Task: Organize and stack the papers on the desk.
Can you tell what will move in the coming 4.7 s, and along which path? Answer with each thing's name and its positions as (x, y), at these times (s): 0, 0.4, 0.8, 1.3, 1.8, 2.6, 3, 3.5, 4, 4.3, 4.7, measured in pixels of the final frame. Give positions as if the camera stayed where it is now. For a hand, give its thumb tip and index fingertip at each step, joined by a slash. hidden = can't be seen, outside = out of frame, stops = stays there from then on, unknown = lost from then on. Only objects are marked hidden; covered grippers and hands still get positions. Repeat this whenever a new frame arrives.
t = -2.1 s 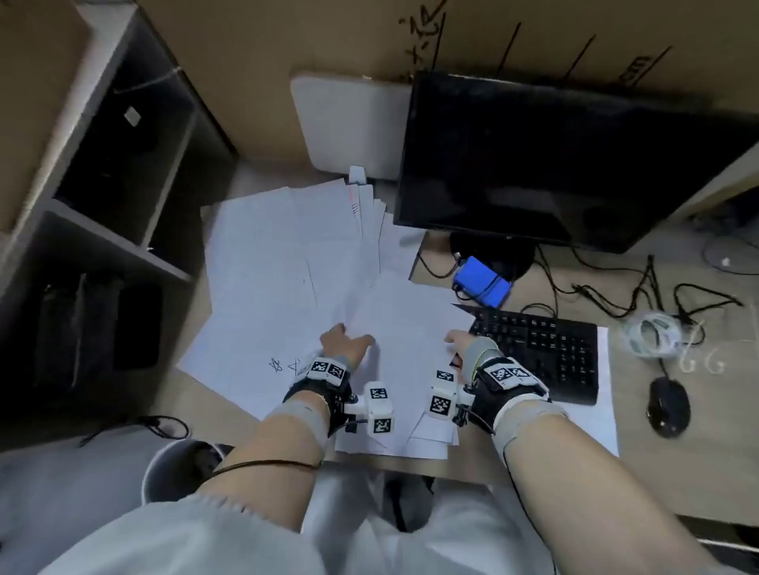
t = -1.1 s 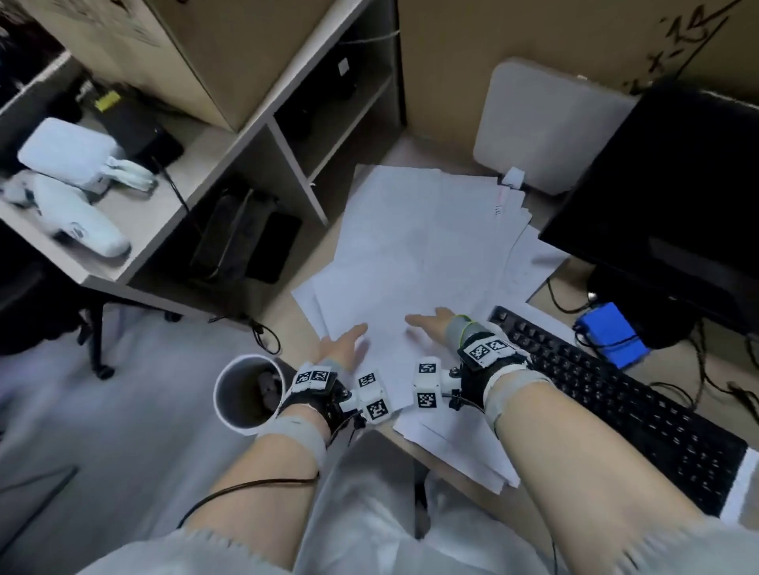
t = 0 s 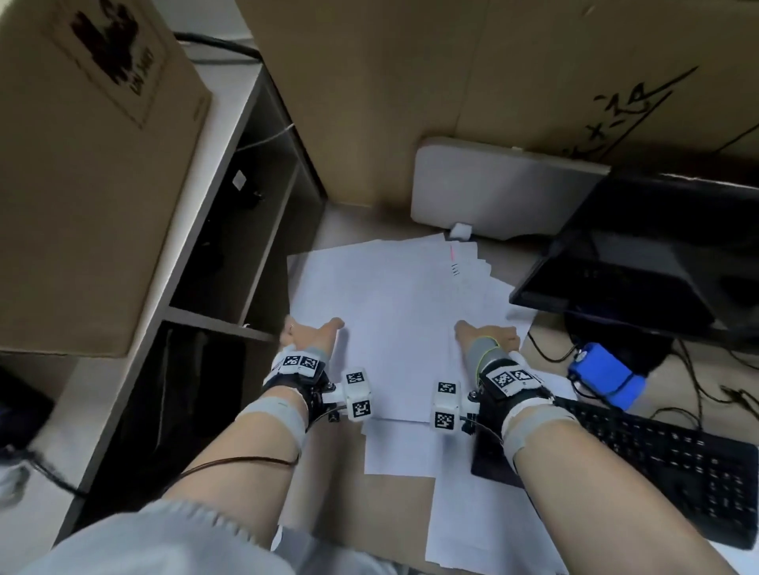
stack of white papers: (397, 322) (410, 318) (411, 324) (388, 338) (387, 343) (393, 368) (385, 331) (382, 387) (372, 375) (361, 380) (391, 449)
left hand: (342, 320)/(290, 321) (377, 309)/(360, 309) (384, 312)/(355, 316) (348, 355)/(344, 344) (346, 388)/(340, 377) (336, 371)/(324, 349) (336, 342)/(328, 326) (350, 400)/(343, 396) (339, 400)/(318, 391) (326, 414)/(322, 406) (354, 467)/(323, 464)
right hand: (456, 325)/(506, 334) (446, 312)/(486, 315) (432, 319)/(450, 325) (429, 354)/(430, 338) (434, 343)/(428, 337) (440, 354)/(441, 328) (426, 330)/(431, 314) (405, 369)/(437, 355) (413, 377)/(421, 364) (412, 380)/(409, 363) (436, 424)/(435, 406)

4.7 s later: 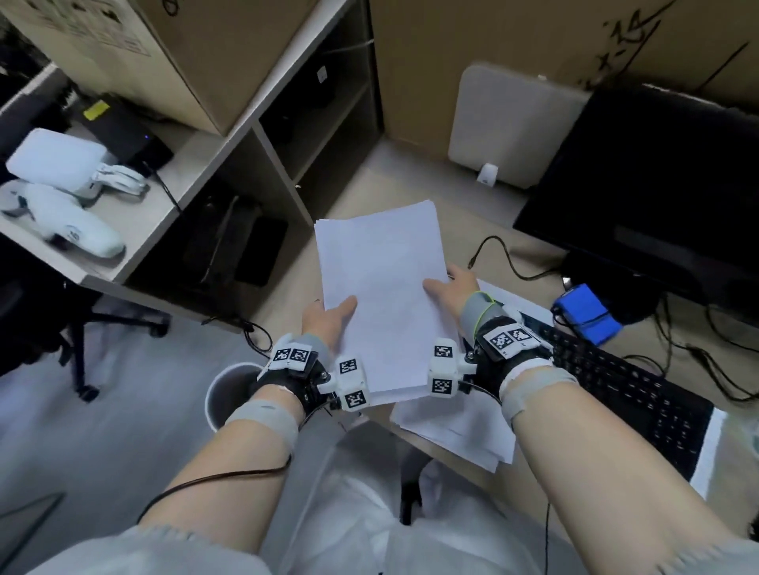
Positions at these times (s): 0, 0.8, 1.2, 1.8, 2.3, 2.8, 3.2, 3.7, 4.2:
stack of white papers: (384, 299) (436, 354) (435, 365) (372, 334) (341, 288) (345, 316) (361, 321) (397, 308) (379, 267)
small pile of white sheets: (465, 421) (477, 380) (470, 378) (436, 320) hidden hidden hidden hidden hidden
left hand: (352, 297)/(328, 302) (420, 363)/(410, 373) (416, 366)/(411, 376) (344, 328)/(334, 336) (308, 306)/(312, 307) (317, 312)/(312, 321) (320, 311)/(319, 308) (360, 297)/(348, 293) (343, 284)/(343, 276)
right hand: (424, 284)/(427, 279) (490, 405)/(507, 424) (490, 408)/(486, 415) (403, 363)/(416, 380) (379, 306)/(411, 308) (378, 325)/(420, 319) (391, 354)/(384, 337) (415, 322)/(437, 343) (412, 314)/(413, 302)

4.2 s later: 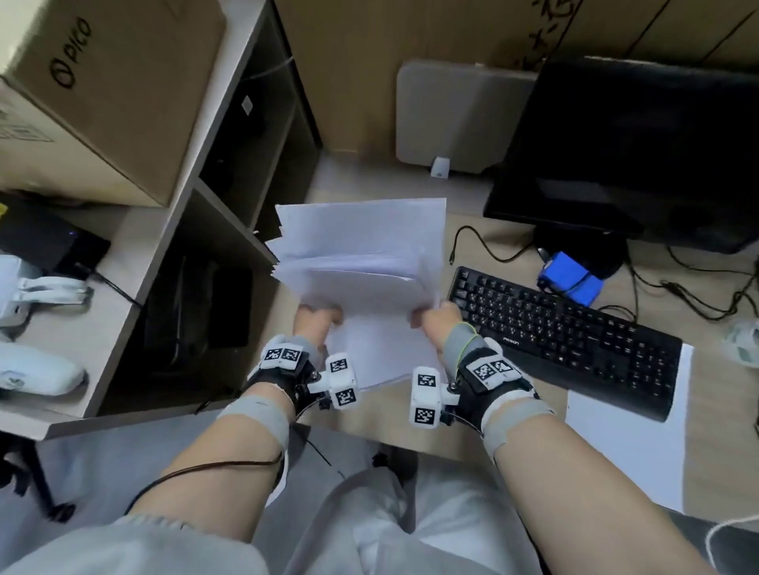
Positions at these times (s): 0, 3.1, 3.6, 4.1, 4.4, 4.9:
stack of white papers: (368, 290) (581, 366) (580, 364) (584, 354) (635, 348) (611, 353)
printed sheet with punched holes: (631, 441) hidden (646, 420) (734, 308) (621, 340) (589, 352)
left hand: (336, 319)/(332, 310) (557, 368)/(530, 367) (549, 363)/(535, 354) (579, 330)/(551, 334) (602, 303)/(590, 330) (562, 361)/(573, 341)

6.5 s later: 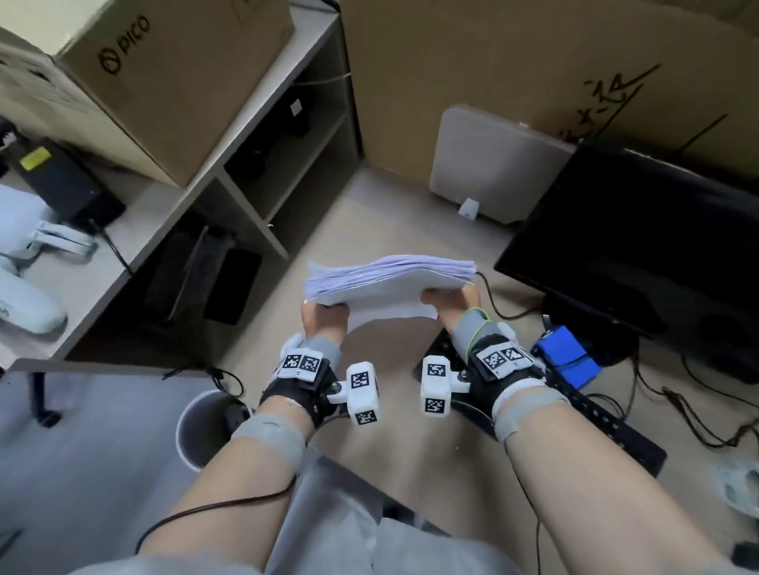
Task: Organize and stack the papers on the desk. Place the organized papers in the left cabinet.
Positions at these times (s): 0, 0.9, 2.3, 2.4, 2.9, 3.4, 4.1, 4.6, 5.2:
stack of white papers: (389, 287) (370, 275) (367, 279) (363, 264) (341, 198) (344, 198) (326, 192) (315, 194) (309, 202)
printed sheet with punched holes: (389, 299) (370, 286) (367, 279) (363, 264) (341, 198) (344, 198) (326, 192) (315, 194) (309, 202)
left hand: (336, 307)/(339, 297) (328, 310)/(329, 302) (325, 292)/(319, 294) (323, 279)/(318, 290) (301, 252)/(309, 262) (307, 250)/(311, 253) (305, 254)/(305, 259) (300, 253)/(308, 256) (307, 260)/(305, 257)
right hand: (421, 298)/(422, 295) (402, 312)/(412, 310) (397, 291)/(397, 291) (394, 279)/(393, 281) (369, 217)/(366, 217) (366, 221)/(363, 220) (340, 213)/(340, 211) (323, 200)/(326, 198) (315, 198)/(321, 192)

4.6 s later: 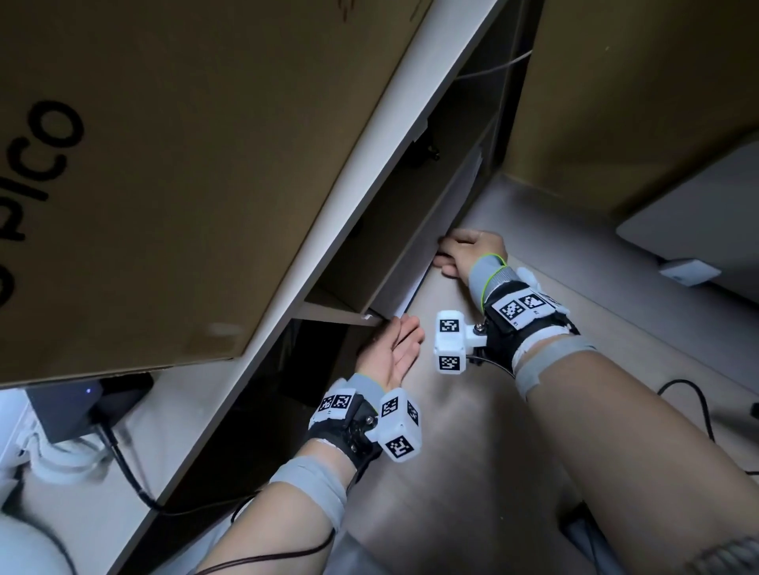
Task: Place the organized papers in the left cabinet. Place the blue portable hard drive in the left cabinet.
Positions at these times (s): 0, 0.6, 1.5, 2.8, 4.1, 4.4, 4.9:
blue portable hard drive: outside outside outside outside outside outside (535, 475)
left hand: (401, 321)/(412, 321) (411, 334)/(407, 321) (629, 494)/(636, 486) outside outside outside (515, 472)/(467, 397)
right hand: (437, 241)/(442, 239) (426, 238)/(434, 228) (743, 542)/(743, 535) outside outside outside (582, 481)/(577, 481)

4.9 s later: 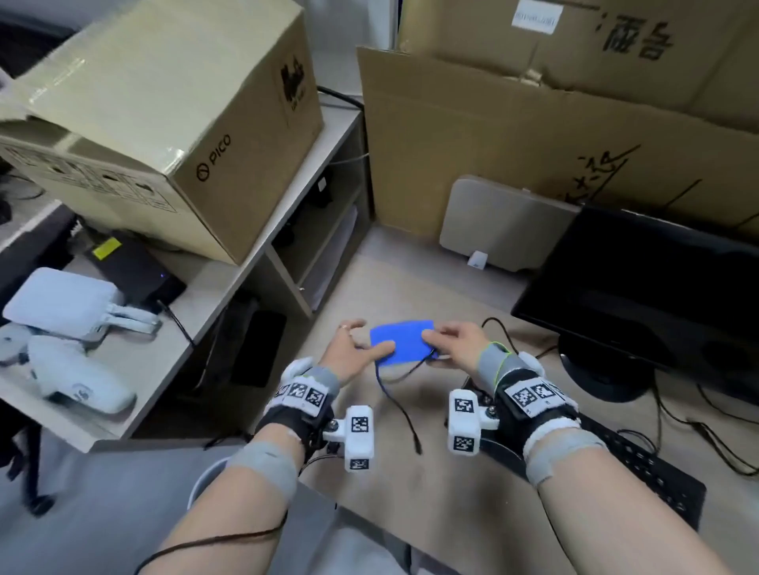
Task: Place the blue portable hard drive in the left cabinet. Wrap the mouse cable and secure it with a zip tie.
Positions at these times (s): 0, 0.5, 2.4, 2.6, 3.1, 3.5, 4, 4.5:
blue portable hard drive: (402, 341) (389, 320) hidden hidden hidden (312, 282) hidden hidden
left hand: (392, 345)/(366, 324) (384, 308)/(382, 316) (304, 338)/(315, 337) (307, 335)/(316, 336) (310, 331)/(317, 331) (410, 329)/(415, 331) (552, 387)/(552, 390) (670, 425)/(680, 427)
right hand: (423, 336)/(422, 339) (399, 344)/(399, 341) (311, 285)/(314, 289) (318, 281)/(323, 273) (331, 294)/(332, 286) (459, 342)/(455, 338) (638, 498)/(638, 494) outside

